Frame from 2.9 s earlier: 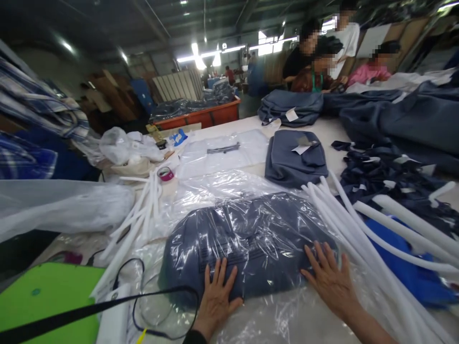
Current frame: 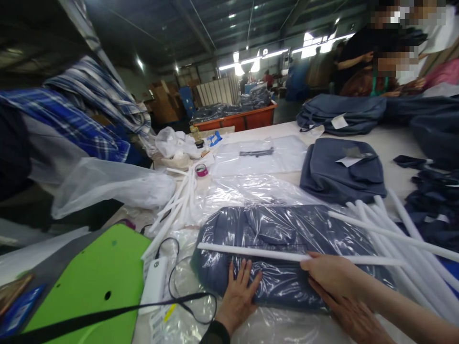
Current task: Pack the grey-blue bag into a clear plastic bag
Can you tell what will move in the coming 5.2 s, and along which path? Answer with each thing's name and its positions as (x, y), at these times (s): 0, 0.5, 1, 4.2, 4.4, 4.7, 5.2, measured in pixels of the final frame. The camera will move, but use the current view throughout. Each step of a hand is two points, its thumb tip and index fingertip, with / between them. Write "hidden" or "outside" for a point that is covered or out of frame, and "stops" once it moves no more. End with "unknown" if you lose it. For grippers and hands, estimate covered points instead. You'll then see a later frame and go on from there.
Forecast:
grey-blue bag in clear plastic bag: (283, 253) (282, 254) (284, 251) (285, 249) (274, 246) (275, 248) (272, 245)
left hand: (260, 303)/(260, 274) (249, 290)/(263, 280) (252, 285)/(259, 270) (215, 276)/(224, 264) (215, 278)/(223, 265) (211, 286)/(224, 272) (292, 296)/(303, 282)
right hand: (329, 301)/(311, 286) (333, 296)/(309, 280) (334, 288)/(308, 274) (347, 301)/(330, 277) (348, 296)/(331, 276) (351, 298)/(335, 278) (352, 296)/(333, 278)

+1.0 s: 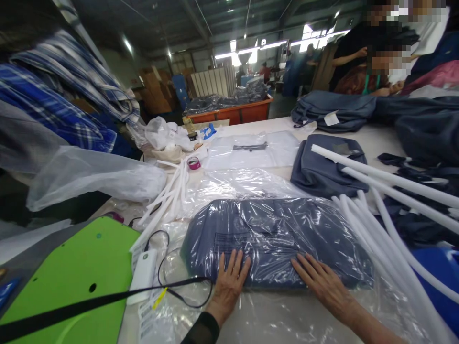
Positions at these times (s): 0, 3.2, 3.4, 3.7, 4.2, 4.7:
grey-blue bag in clear plastic bag: (273, 242) (273, 239) (263, 237) stops
left hand: (240, 273)/(248, 259) (205, 266)/(215, 254) (205, 268)/(213, 255) (201, 275)/(213, 261) (278, 283)/(289, 270) (274, 282)/(285, 270)
right hand: (316, 274)/(293, 262) (327, 286)/(313, 264) (328, 281)/(314, 264) (331, 283)/(317, 266) (331, 281)/(316, 266) outside/(293, 332)

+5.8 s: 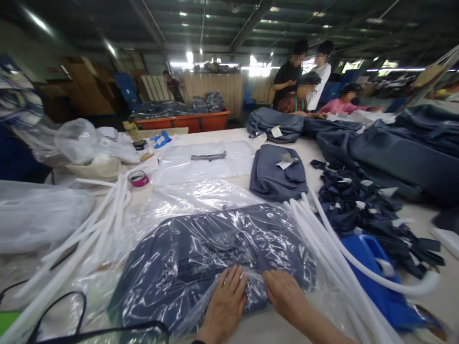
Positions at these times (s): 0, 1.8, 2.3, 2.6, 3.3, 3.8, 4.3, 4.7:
grey-blue bag in clear plastic bag: (215, 263) (222, 256) (227, 257) (220, 259) (221, 261) (224, 256) (230, 249) (231, 241)
left hand: (243, 292)/(248, 274) (242, 292)/(248, 273) (241, 293)/(247, 274) (240, 292)/(248, 274) (239, 289)/(247, 273) (256, 267)/(250, 272) (251, 267)/(263, 257) (252, 267)/(264, 257)

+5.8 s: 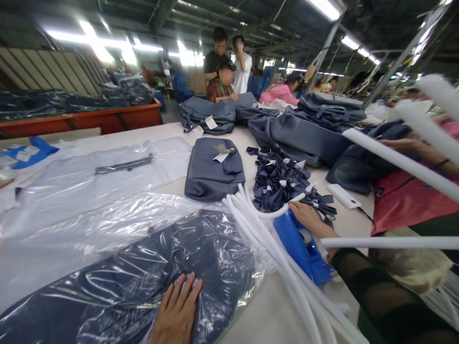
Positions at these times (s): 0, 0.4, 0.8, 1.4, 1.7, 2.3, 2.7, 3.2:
grey-blue bag in clear plastic bag: (154, 284) (152, 286) (156, 282) (162, 276) (163, 277) (142, 301) (123, 327) (120, 334)
curved white foam tube: (260, 214) (258, 216) (273, 228) stops
right hand: (290, 204)/(289, 206) (281, 204)/(285, 204) (324, 231)/(323, 231) (324, 258)/(326, 266) (352, 275)/(350, 280) (352, 303)/(350, 309) (283, 297)/(292, 305) (230, 263)/(234, 269)

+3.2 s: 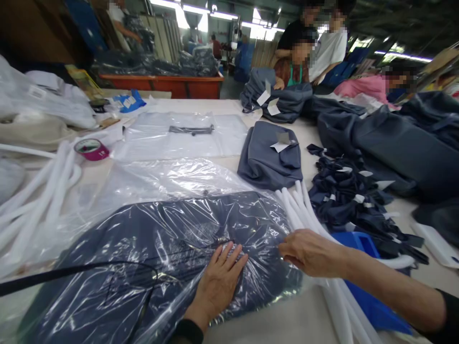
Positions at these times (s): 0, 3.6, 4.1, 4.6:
grey-blue bag in clear plastic bag: (183, 263) (202, 256) (169, 272) (196, 262)
left hand: (236, 270)/(247, 256) outside outside (43, 331)/(68, 298)

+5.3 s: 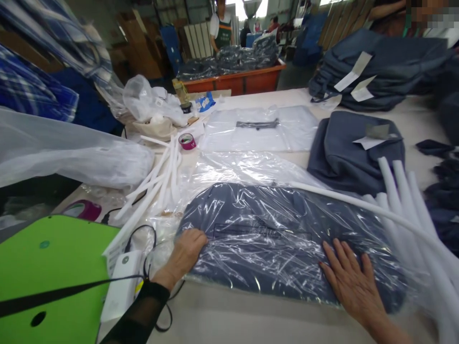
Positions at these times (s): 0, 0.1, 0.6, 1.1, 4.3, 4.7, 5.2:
grey-blue bag in clear plastic bag: (280, 241) (280, 240) (279, 243) (277, 245) (277, 239) (256, 239) (248, 241)
right hand: (328, 266)/(327, 243) (328, 267)/(328, 244) (333, 271)/(328, 248) (234, 249)/(229, 236) unknown

